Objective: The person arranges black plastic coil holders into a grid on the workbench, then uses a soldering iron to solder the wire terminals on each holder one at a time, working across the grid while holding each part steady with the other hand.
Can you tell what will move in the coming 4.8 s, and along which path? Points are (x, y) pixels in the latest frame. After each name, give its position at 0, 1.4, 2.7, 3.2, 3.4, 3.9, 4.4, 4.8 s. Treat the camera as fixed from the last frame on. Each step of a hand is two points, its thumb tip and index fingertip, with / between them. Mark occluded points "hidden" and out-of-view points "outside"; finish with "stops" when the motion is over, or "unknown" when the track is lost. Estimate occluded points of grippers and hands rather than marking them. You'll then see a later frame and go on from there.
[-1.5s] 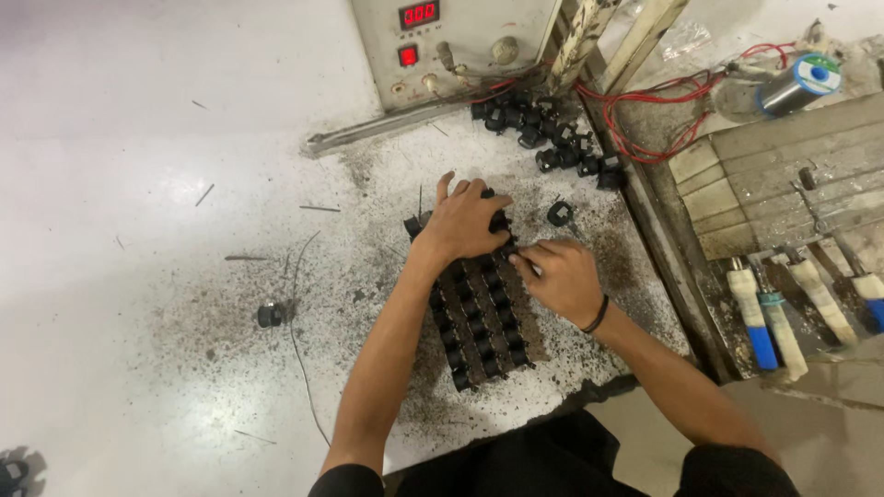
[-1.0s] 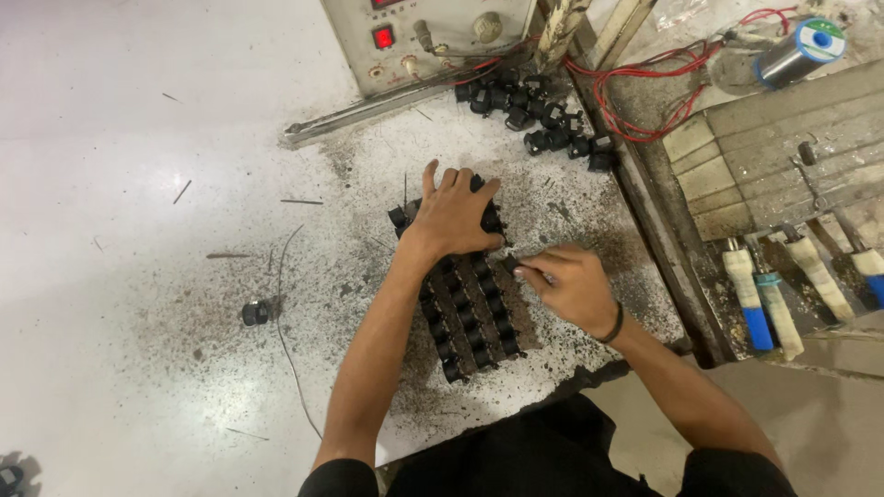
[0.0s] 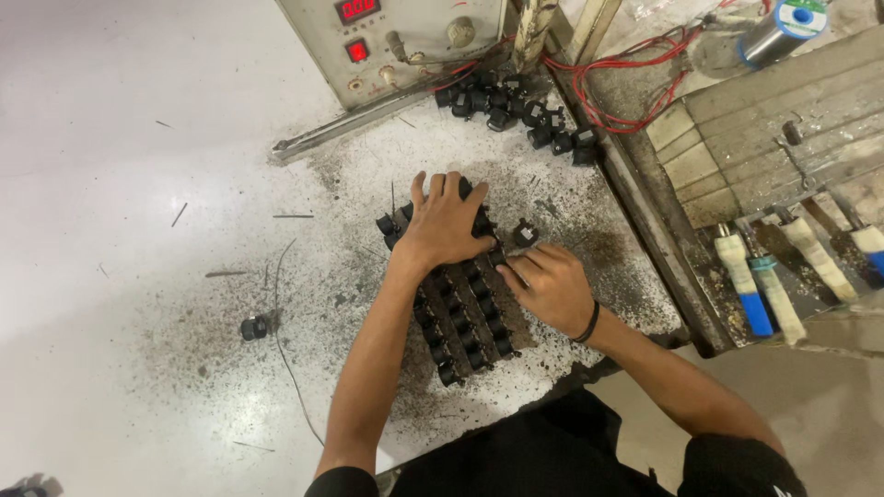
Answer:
black coil holder: (584, 155) (584, 155) (584, 155) (584, 155) (584, 155) (584, 155) (511, 190) (479, 173)
black coil holder: hidden hidden (533, 147) (534, 145) (550, 237) (530, 338) stops
left hand: (494, 246)/(487, 182) (491, 294)/(493, 192) (504, 305)/(504, 299) (506, 311)/(512, 299) (519, 331)/(517, 321) (512, 330)/(514, 326) (467, 185)/(466, 166) (468, 188)/(469, 176)
right hand: (503, 271)/(512, 266) (538, 256)/(540, 234) (526, 337)/(532, 332) (517, 147)/(534, 123) (536, 243)/(556, 227) (532, 311)/(544, 307) (506, 195)/(512, 174) (475, 139)/(477, 122)

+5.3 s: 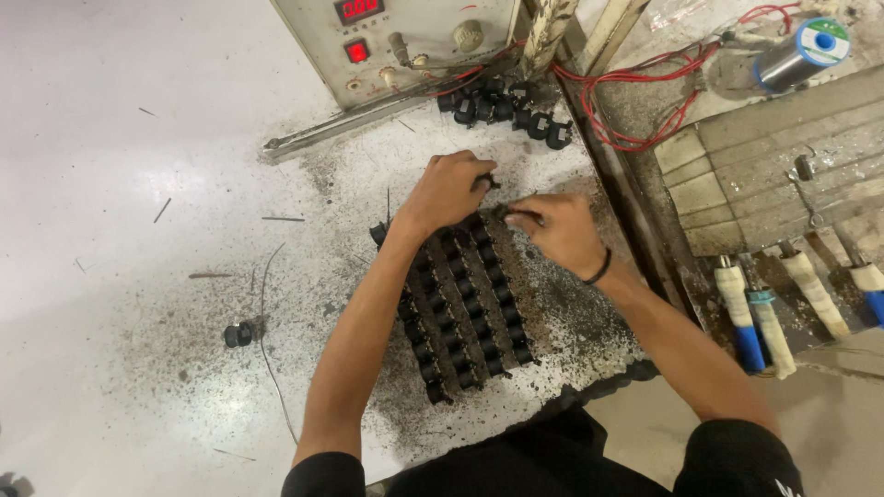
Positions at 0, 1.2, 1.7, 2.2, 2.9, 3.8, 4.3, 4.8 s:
black coil holder: hidden (539, 212) (514, 237) hidden hidden hidden hidden hidden
black coil holder: hidden hidden hidden (531, 142) (522, 257) hidden hidden hidden
left hand: (497, 179)/(510, 159) (512, 227)/(523, 180) (514, 227)/(523, 178) (521, 249)/(516, 174) (518, 249)/(514, 179) (531, 264)/(527, 158) (520, 265)/(517, 227) (509, 267)/(514, 262)
right hand: (496, 213)/(501, 199) (544, 228)/(542, 201) (515, 245)/(524, 244) (521, 151)/(521, 128) (513, 165)/(512, 145) (554, 218)/(545, 194) (551, 274)/(553, 251) (537, 294)/(539, 288)

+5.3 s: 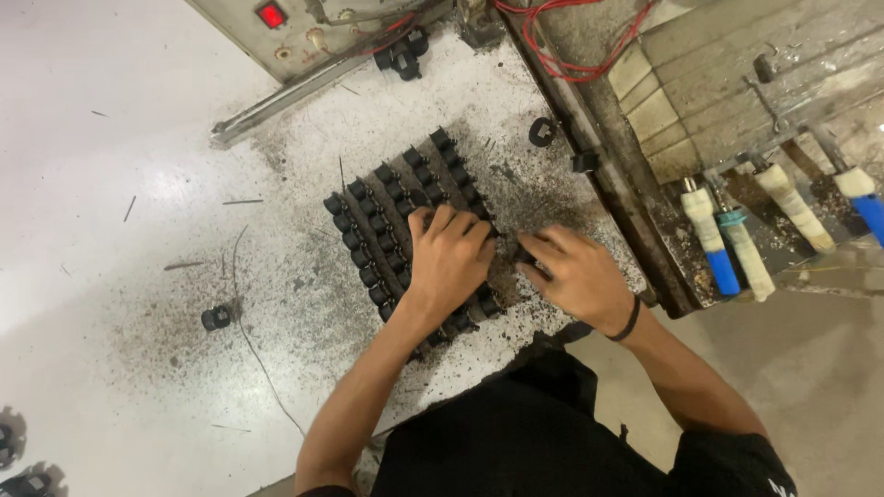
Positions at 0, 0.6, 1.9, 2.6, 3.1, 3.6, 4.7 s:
length of solder wire: (245, 335) (245, 335) (245, 335) (245, 335) (245, 335) (245, 335) (319, 394)
black coil holder: (215, 318) (215, 318) (215, 318) (215, 318) (220, 268) (364, 92) (364, 92)
black coil holder: (584, 162) hidden (542, 302) (521, 290) (516, 284) (516, 284) hidden
left hand: (487, 242)/(484, 235) (492, 252)/(489, 248) (505, 284)/(509, 279) (511, 283)/(510, 272) (237, 249)/(224, 237) (286, 320)/(229, 300) (257, 490)/(271, 482)
right hand: (524, 269)/(524, 238) (550, 150)/(543, 128) (538, 319)/(542, 291) (535, 310)/(542, 293) (564, 263)/(570, 256) (554, 378)/(537, 384) (371, 393)/(352, 384)

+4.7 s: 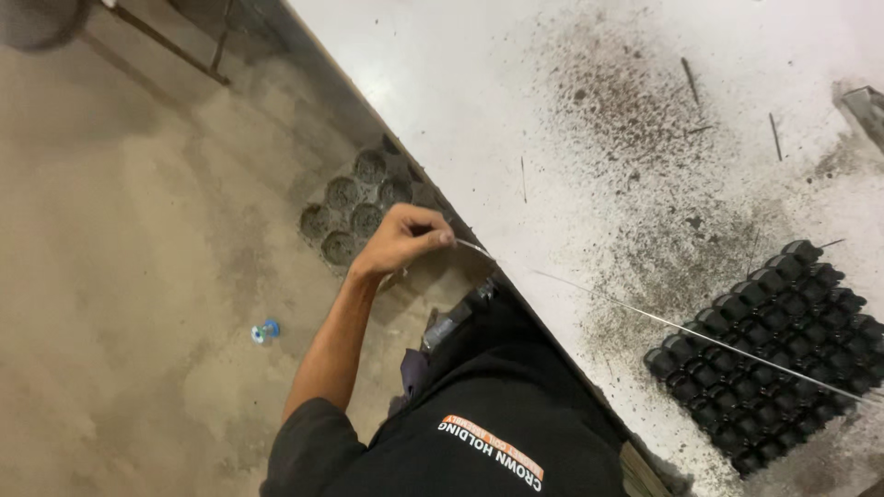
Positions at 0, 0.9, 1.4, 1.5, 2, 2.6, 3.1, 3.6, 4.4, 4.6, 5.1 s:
length of solder wire: (608, 298) (645, 471) outside outside outside outside outside (750, 484) (752, 488) (774, 492) outside
left hand: (457, 232)/(456, 237) outside outside outside outside outside outside (692, 468)/(728, 471) (698, 485)/(722, 479) (688, 488)/(708, 483) (772, 489)/(808, 490)
right hand: (706, 403)/(719, 387) outside/(726, 496) outside outside outside outside outside outside outside outside outside

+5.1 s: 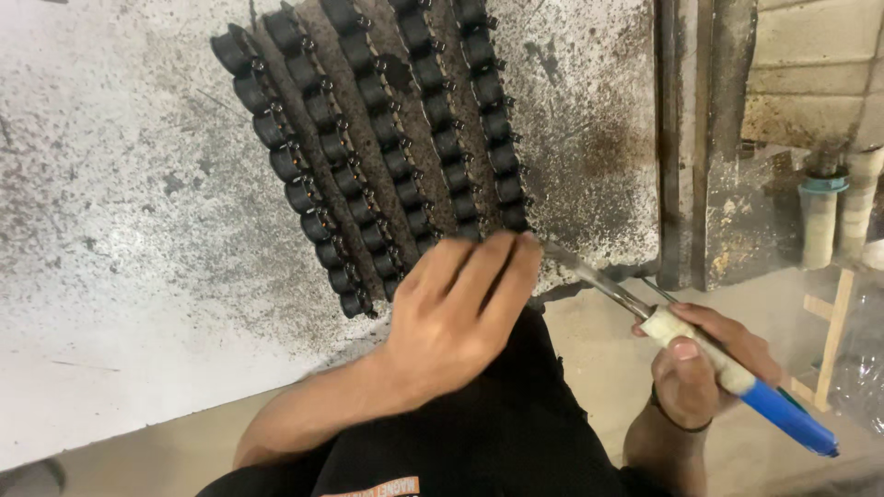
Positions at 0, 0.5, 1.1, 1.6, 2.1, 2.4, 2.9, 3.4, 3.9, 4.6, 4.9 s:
soldering iron with blue and cream handle: (698, 349) (661, 365) (698, 313) (693, 319) (697, 278) (646, 308) (704, 303) (691, 316) (708, 251) (722, 215) (706, 212)
length of solder wire: (537, 239) (529, 222) (521, 205) (522, 191) (523, 176) hidden hidden hidden (509, 142) (407, 267) (364, 320)
left hand: (504, 281)/(516, 250) (512, 268)/(520, 237) (493, 234)/(504, 197) (492, 243)/(510, 200) (489, 210)/(501, 175) (501, 204)/(511, 176) (499, 241)/(511, 201) (496, 234)/(509, 203) (472, 179)/(485, 135) (461, 191)/(493, 145) (464, 142)/(478, 98)
right hand: (693, 343)/(732, 325) (641, 350)/(664, 325) (690, 307)/(709, 279) (669, 305)/(690, 275) (691, 280)/(714, 253) (626, 293)/(653, 261) (698, 304)/(734, 275) (673, 304)/(686, 267) (704, 246)/(730, 220) (708, 201)/(755, 172) (703, 210)/(730, 187)

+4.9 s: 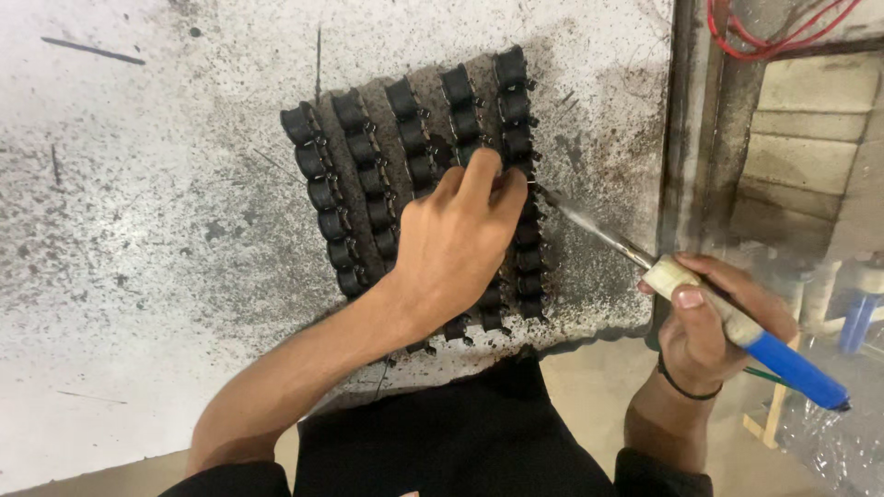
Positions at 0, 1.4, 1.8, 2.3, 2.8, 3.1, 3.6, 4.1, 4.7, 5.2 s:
soldering iron with blue and cream handle: (700, 301) (687, 284) (715, 265) (710, 230) (703, 224) (722, 220) (719, 175) (704, 168) (667, 192) (649, 179)
length of solder wire: (387, 370) (390, 367) (404, 369) (400, 318) (406, 321) (421, 345) (398, 300) (409, 297) (372, 313) (383, 314)
left hand: (490, 211)/(508, 177) (506, 186)/(513, 167) (498, 200)/(526, 162) (502, 142)/(510, 120) (507, 141)/(513, 128) (505, 151)/(522, 112) (493, 97)/(503, 82) (517, 97)/(525, 73) (444, 127)/(457, 97) (469, 117)/(477, 91)
right hand: (695, 293)/(717, 274) (652, 258)/(683, 237) (688, 246)/(707, 222) (699, 216)/(720, 192) (669, 200)/(691, 173) (700, 202)/(717, 173) (703, 153)/(700, 140) (669, 154)/(691, 132) (651, 171)/(650, 153) (608, 157)/(629, 132)

